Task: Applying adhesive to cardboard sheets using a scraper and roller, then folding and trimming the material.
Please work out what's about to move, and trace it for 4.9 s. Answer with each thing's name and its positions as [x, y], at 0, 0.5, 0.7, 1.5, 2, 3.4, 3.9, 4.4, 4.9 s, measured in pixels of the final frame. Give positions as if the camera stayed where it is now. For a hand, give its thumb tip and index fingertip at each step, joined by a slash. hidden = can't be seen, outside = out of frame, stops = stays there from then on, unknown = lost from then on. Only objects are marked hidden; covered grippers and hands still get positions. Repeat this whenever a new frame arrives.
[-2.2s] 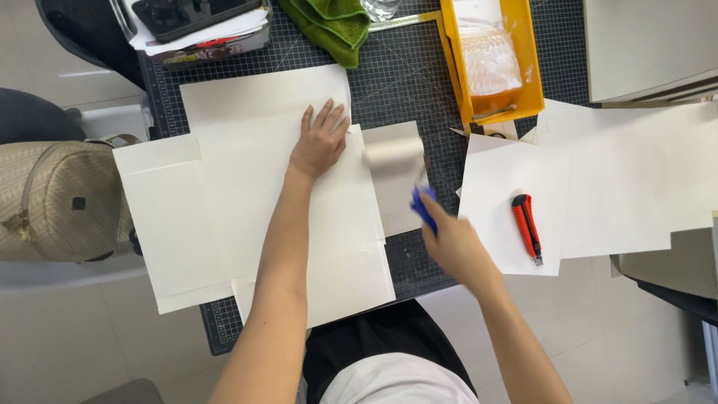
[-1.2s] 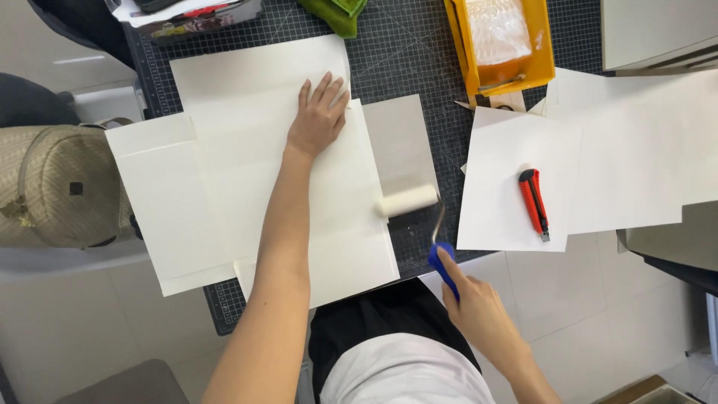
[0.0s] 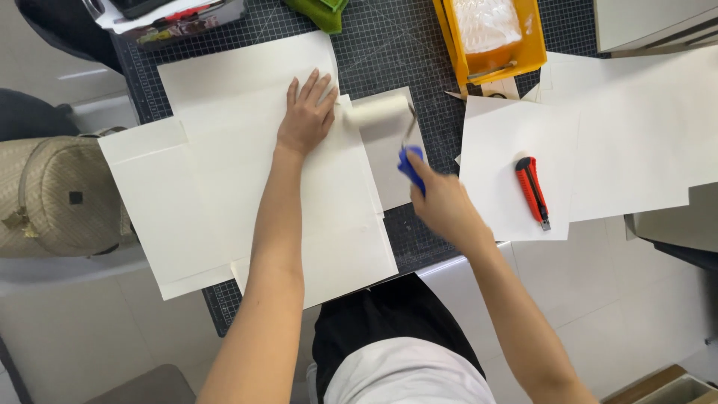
paint roller with blue handle: [405, 146] [447, 235] [446, 219] [476, 197] [503, 22] stops
small white paper sheet: [516, 171] [516, 171] [516, 171] [516, 171] [516, 171] [650, 176] [561, 185] [487, 209] [433, 176]
left hand: [330, 105]/[336, 90] [328, 106]/[336, 91] [328, 106]/[336, 89] [327, 105]/[334, 89] [384, 286]/[381, 247] [417, 268]/[430, 257] [498, 228]/[498, 210] [425, 255]/[434, 238] [367, 246]/[374, 252]
right hand: [417, 188]/[410, 153] [464, 279]/[452, 244] [461, 264]/[453, 229] [503, 239]/[499, 197] [568, 114]/[569, 97] [682, 228]/[684, 237] [519, 265]/[514, 272] [467, 137]/[457, 135] [378, 115]/[381, 112]

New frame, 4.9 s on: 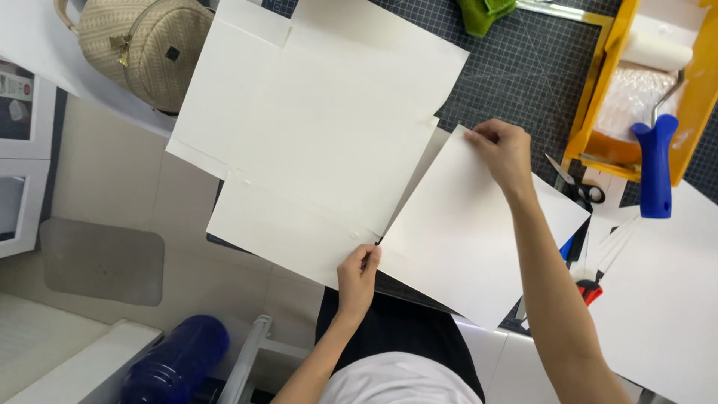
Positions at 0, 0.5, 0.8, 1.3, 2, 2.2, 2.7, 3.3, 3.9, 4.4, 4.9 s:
small white paper sheet: [480, 224] [466, 209] stops
right hand: [465, 136]/[470, 135] [446, 120]/[451, 119] [442, 118]/[449, 117] [440, 118]/[447, 117] [438, 117]/[445, 116] [439, 117]/[445, 116] [438, 118]/[444, 118] [437, 117]/[445, 117] [437, 117]/[443, 117] [437, 118]/[443, 117] [447, 120]/[452, 119]

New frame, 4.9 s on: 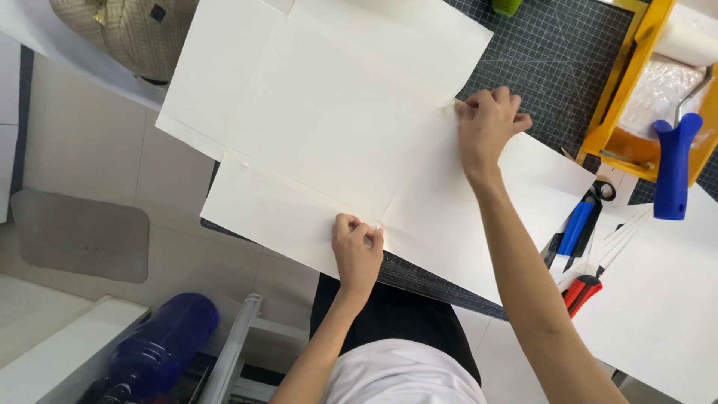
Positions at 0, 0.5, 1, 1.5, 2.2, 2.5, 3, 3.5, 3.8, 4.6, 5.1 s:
blue and black scraper: [579, 227] [579, 227] [579, 227] [579, 227] [579, 227] [579, 227] [579, 227] [588, 229] [473, 210] [413, 195] [412, 189]
left hand: [377, 232]/[373, 244] [378, 232]/[374, 244] [379, 231]/[373, 244] [379, 232]/[373, 244] [379, 232]/[373, 244] [379, 233]/[373, 245] [379, 235]/[370, 242] [385, 234]/[372, 198] [400, 223]/[380, 173] [402, 229]/[375, 172] [399, 241]/[374, 174]
right hand: [463, 107]/[468, 107] [465, 105]/[475, 99] [453, 106]/[467, 104] [455, 106]/[461, 102] [453, 104]/[460, 101] [451, 104]/[460, 101] [431, 167]/[437, 146] [570, 223]/[599, 225] [466, 213]/[467, 195] [416, 196]/[406, 179] [415, 189]/[407, 170]

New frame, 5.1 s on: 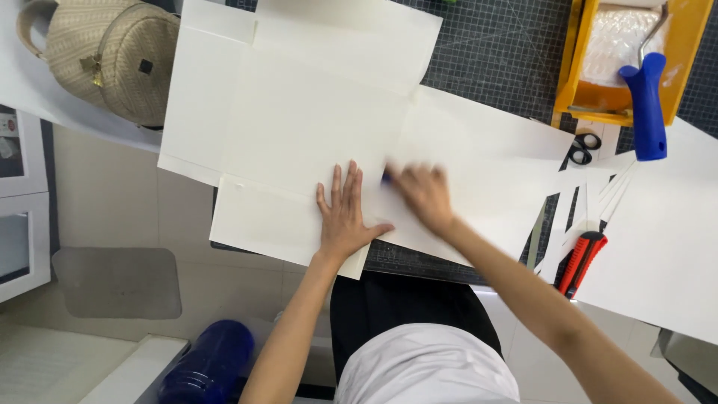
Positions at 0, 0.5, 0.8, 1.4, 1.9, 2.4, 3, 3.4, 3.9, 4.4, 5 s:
blue and black scraper: [390, 176] [431, 143] [482, 113] [514, 80] [488, 99] [472, 132] [471, 216] [449, 222] [494, 97] [449, 80] [471, 180]
left hand: [396, 229]/[359, 171] [396, 230]/[366, 172] [397, 232]/[389, 183] [396, 233]/[403, 183] [399, 192]/[415, 137] [407, 193]/[419, 130] stops
right hand: [403, 178]/[390, 161] [424, 162]/[424, 144] [459, 134]/[464, 112] [475, 98]/[501, 65] [459, 122]/[492, 100] [465, 146]/[489, 127] [453, 219]/[482, 206] [439, 227]/[446, 207] [481, 115]/[485, 89] [438, 105]/[435, 76] [454, 191]/[443, 182]

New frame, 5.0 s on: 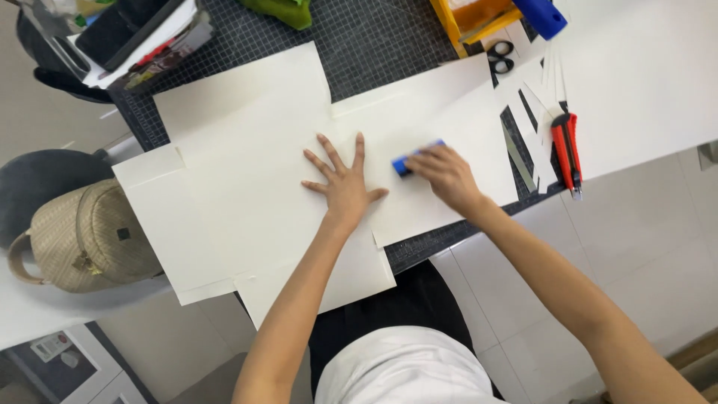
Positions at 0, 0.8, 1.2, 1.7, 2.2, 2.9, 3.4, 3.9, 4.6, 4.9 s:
blue and black scraper: [415, 160] [404, 226] [429, 188] [386, 205] [421, 202] [410, 199] [363, 177] [358, 150] [364, 168] [347, 104]
left hand: [382, 196]/[359, 136] [381, 194]/[358, 136] [379, 189]/[358, 135] [366, 179]/[357, 138] [365, 179]/[356, 139] [362, 165]/[349, 125] [327, 174]/[315, 146] stops
right hand: [418, 166]/[404, 164] [406, 239]/[389, 232] [425, 196]/[437, 178] [389, 213]/[401, 192] [410, 213]/[426, 195] [395, 210]/[415, 191] [368, 177]/[356, 167] [363, 154]/[352, 136] [366, 171]/[357, 151] [351, 117]/[345, 95]

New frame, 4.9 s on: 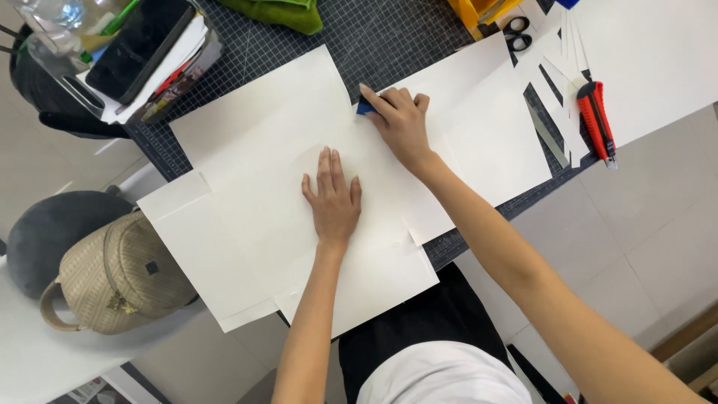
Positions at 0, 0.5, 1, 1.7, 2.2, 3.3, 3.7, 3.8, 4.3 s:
blue and black scraper: [369, 105] [372, 104] [396, 176] [418, 219] [371, 108] [393, 58] [440, 75] [430, 65] [386, 92]
right hand: [374, 119]/[367, 96] [379, 116]/[370, 96] [401, 183]/[391, 176] [422, 219]/[412, 213] [371, 117]/[362, 98] [390, 65]/[386, 45] [430, 81]/[440, 49] [419, 80]/[427, 50] [386, 102]/[388, 71]

